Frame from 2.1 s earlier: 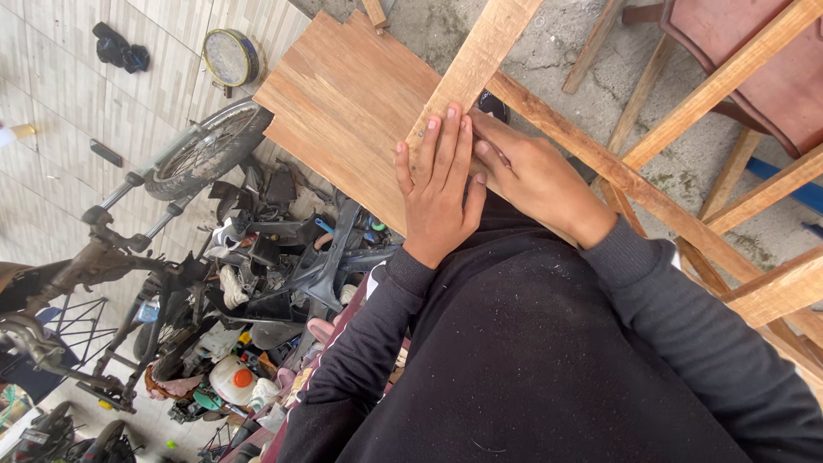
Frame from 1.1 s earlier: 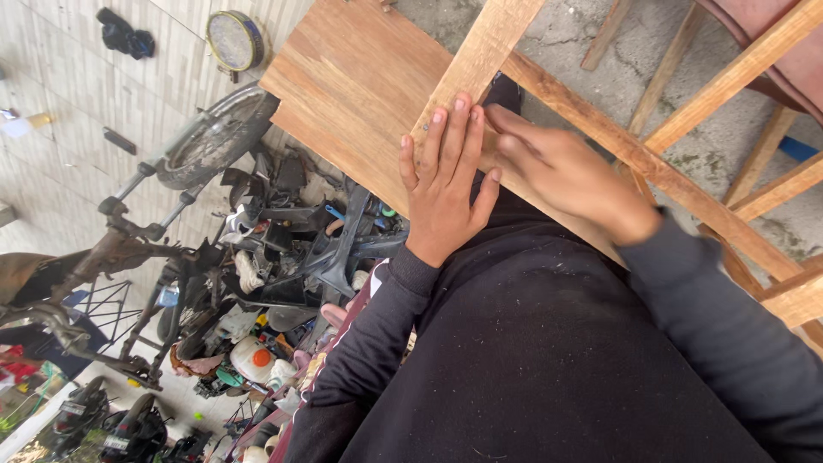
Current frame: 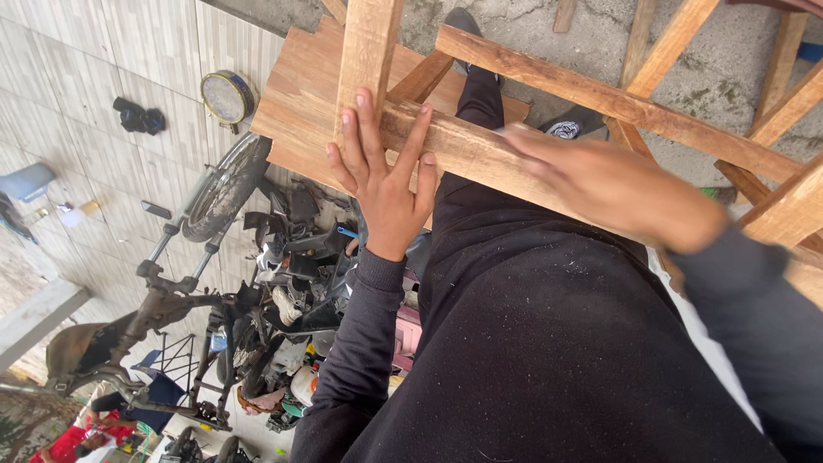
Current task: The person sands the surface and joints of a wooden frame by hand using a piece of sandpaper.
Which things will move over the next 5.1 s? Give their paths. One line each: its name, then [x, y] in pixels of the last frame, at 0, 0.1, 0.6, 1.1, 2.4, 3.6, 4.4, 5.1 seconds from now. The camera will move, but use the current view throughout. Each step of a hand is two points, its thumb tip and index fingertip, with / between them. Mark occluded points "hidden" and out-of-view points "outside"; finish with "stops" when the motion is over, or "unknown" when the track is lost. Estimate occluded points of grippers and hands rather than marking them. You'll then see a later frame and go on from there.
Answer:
folded maroon sandpaper: [518, 131] [561, 149] [577, 155] [567, 152] [653, 196] [722, 244] [792, 253] outside
left hand: [423, 153]/[426, 112] [426, 152]/[428, 111] [492, 175]/[493, 127] [533, 207]/[527, 144] [606, 233]/[606, 177] [640, 214]/[631, 195] [671, 233]/[681, 203] [780, 308]/outside
right hand: [535, 174]/[515, 143] [560, 191]/[540, 147] [570, 191]/[558, 157] [554, 188]/[543, 144] [680, 228]/[643, 189] [744, 295]/[701, 252] [769, 293]/[768, 257] [794, 314]/outside

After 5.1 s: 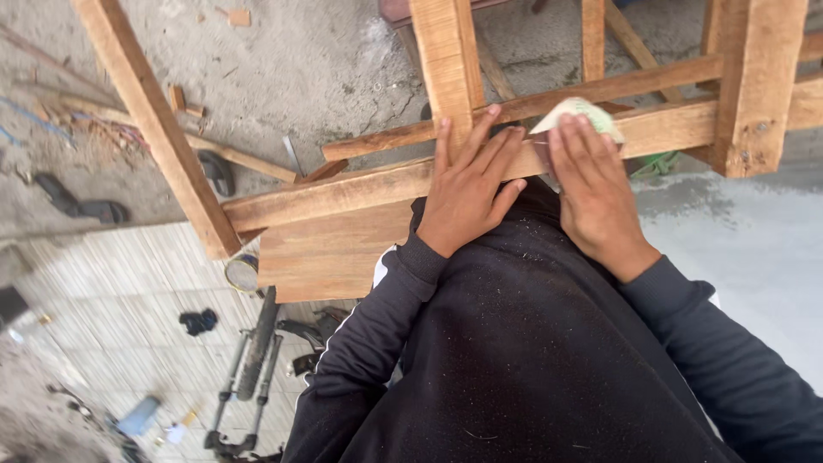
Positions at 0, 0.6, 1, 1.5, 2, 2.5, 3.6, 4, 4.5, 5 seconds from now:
folded maroon sandpaper: [575, 125] [646, 129] [654, 107] [759, 107] outside outside [738, 140] outside [805, 84] outside
left hand: [526, 182]/[519, 129] [552, 176]/[561, 122] [566, 155]/[568, 119] [582, 133]/[577, 122] [582, 139]/[583, 105] [760, 166]/[787, 89] [652, 127]/[636, 105] [654, 122]/[643, 105] [658, 121]/[651, 100] [810, 120]/outside
right hand: [568, 181]/[557, 137] [661, 151]/[688, 111] [655, 155]/[672, 95] [750, 161]/[706, 124] outside [792, 156]/[796, 105] [735, 192]/[711, 161] outside [791, 146]/[778, 105] [809, 148]/outside

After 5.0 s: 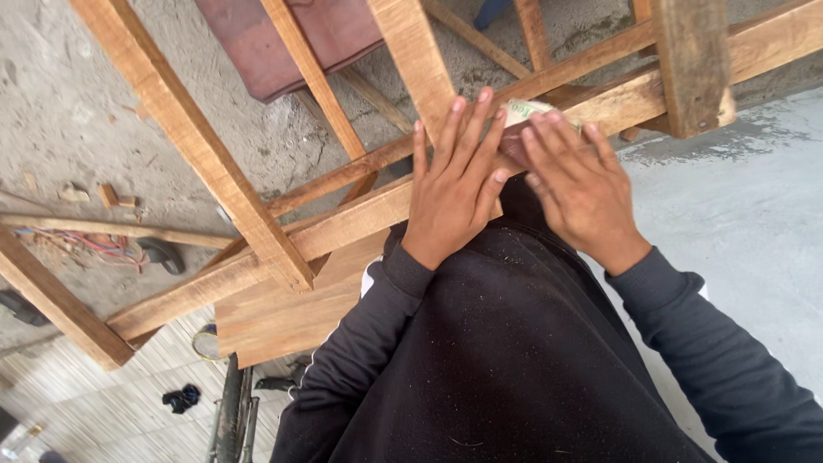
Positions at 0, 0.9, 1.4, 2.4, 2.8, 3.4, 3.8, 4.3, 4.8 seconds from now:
folded maroon sandpaper: [530, 122] [530, 135] [485, 157] [471, 125] [459, 111] [488, 99] [461, 169] [435, 150] [434, 128]
left hand: [504, 168]/[501, 112] [488, 143]/[421, 106] [419, 172]/[402, 139] [460, 146]/[416, 95] [461, 141]/[409, 95] [425, 166]/[406, 135] [406, 172]/[396, 152] [376, 170]/[366, 160] [374, 172]/[363, 166]
right hand: [531, 180]/[529, 137] [561, 162]/[537, 122] [497, 183]/[482, 138] [472, 114]/[456, 85] [464, 77]/[435, 80] [495, 68]/[465, 70] [476, 156]/[432, 160] [445, 149]/[414, 154] [449, 113]/[415, 143]

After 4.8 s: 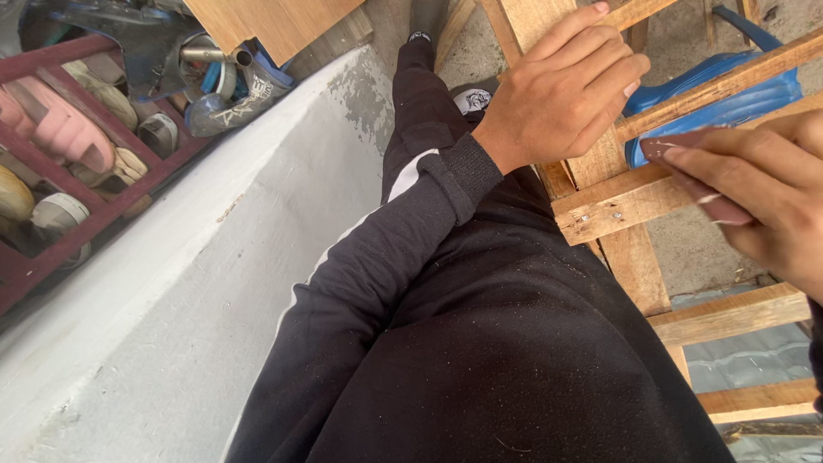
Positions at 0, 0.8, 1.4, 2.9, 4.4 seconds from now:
folded maroon sandpaper: [694, 174] [610, 192] [592, 219] [596, 200] [741, 130]
left hand: [632, 84]/[642, 61] [637, 84]/[646, 62] [657, 76]/[649, 57] [659, 63]/[657, 43] [657, 60]/[651, 51]
right hand: [708, 188]/[679, 150] [646, 215]/[649, 185] [625, 212]/[595, 197] [613, 206]/[610, 191] [722, 154]/[725, 141]

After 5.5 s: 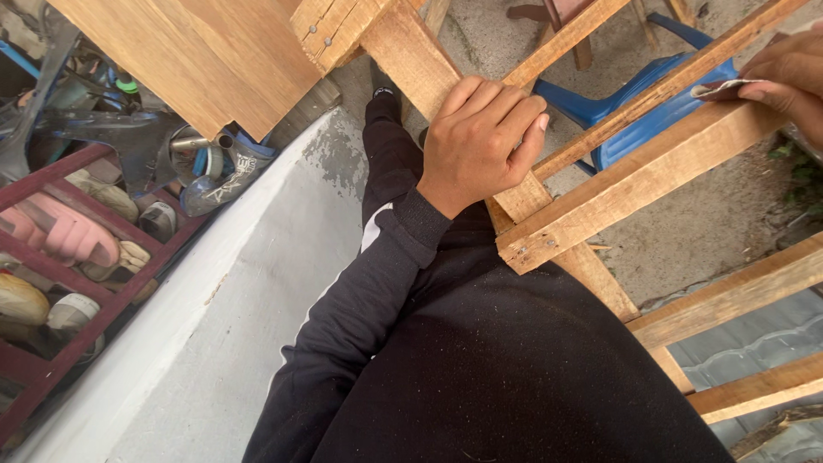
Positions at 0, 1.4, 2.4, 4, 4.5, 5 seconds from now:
folded maroon sandpaper: [723, 90] [769, 32] hidden hidden [761, 170] [691, 194]
left hand: [542, 113]/[536, 109] [550, 131]/[545, 115] [631, 223]/[649, 139] [620, 242]/[656, 182] [607, 239]/[644, 185] [627, 234]/[670, 182]
right hand: [716, 103]/[712, 106] [765, 61]/[748, 70] outside outside [738, 179]/[727, 161] [706, 186]/[690, 175]

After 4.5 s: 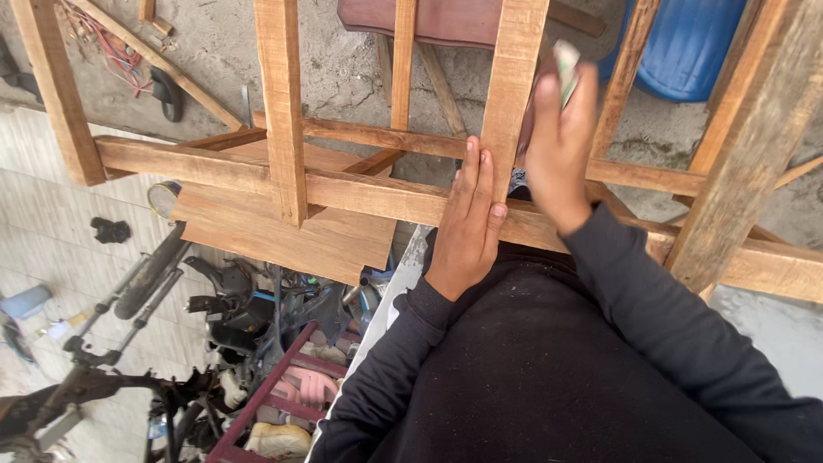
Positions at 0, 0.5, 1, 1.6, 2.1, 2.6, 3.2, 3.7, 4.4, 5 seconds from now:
folded maroon sandpaper: [563, 71] [543, 123] [559, 57] [543, 113] [520, 200] [522, 230] [481, 199] [456, 220] [475, 198] [482, 243]
left hand: [498, 202]/[485, 151] [504, 189]/[496, 136] [502, 184]/[495, 132] [493, 182]/[491, 134] [487, 185]/[490, 144] [490, 189]/[498, 149] [452, 189]/[470, 167] [442, 183]/[461, 165] [452, 188]/[466, 164] [455, 187]/[464, 164]
right hand: [543, 94]/[540, 85] [536, 113]/[533, 112] [547, 72]/[541, 79] [535, 124]/[532, 113] [514, 200]/[518, 201] [522, 235]/[527, 223] [494, 216]/[488, 192] [471, 230]/[469, 210] [486, 210]/[475, 194] [499, 256]/[492, 243]

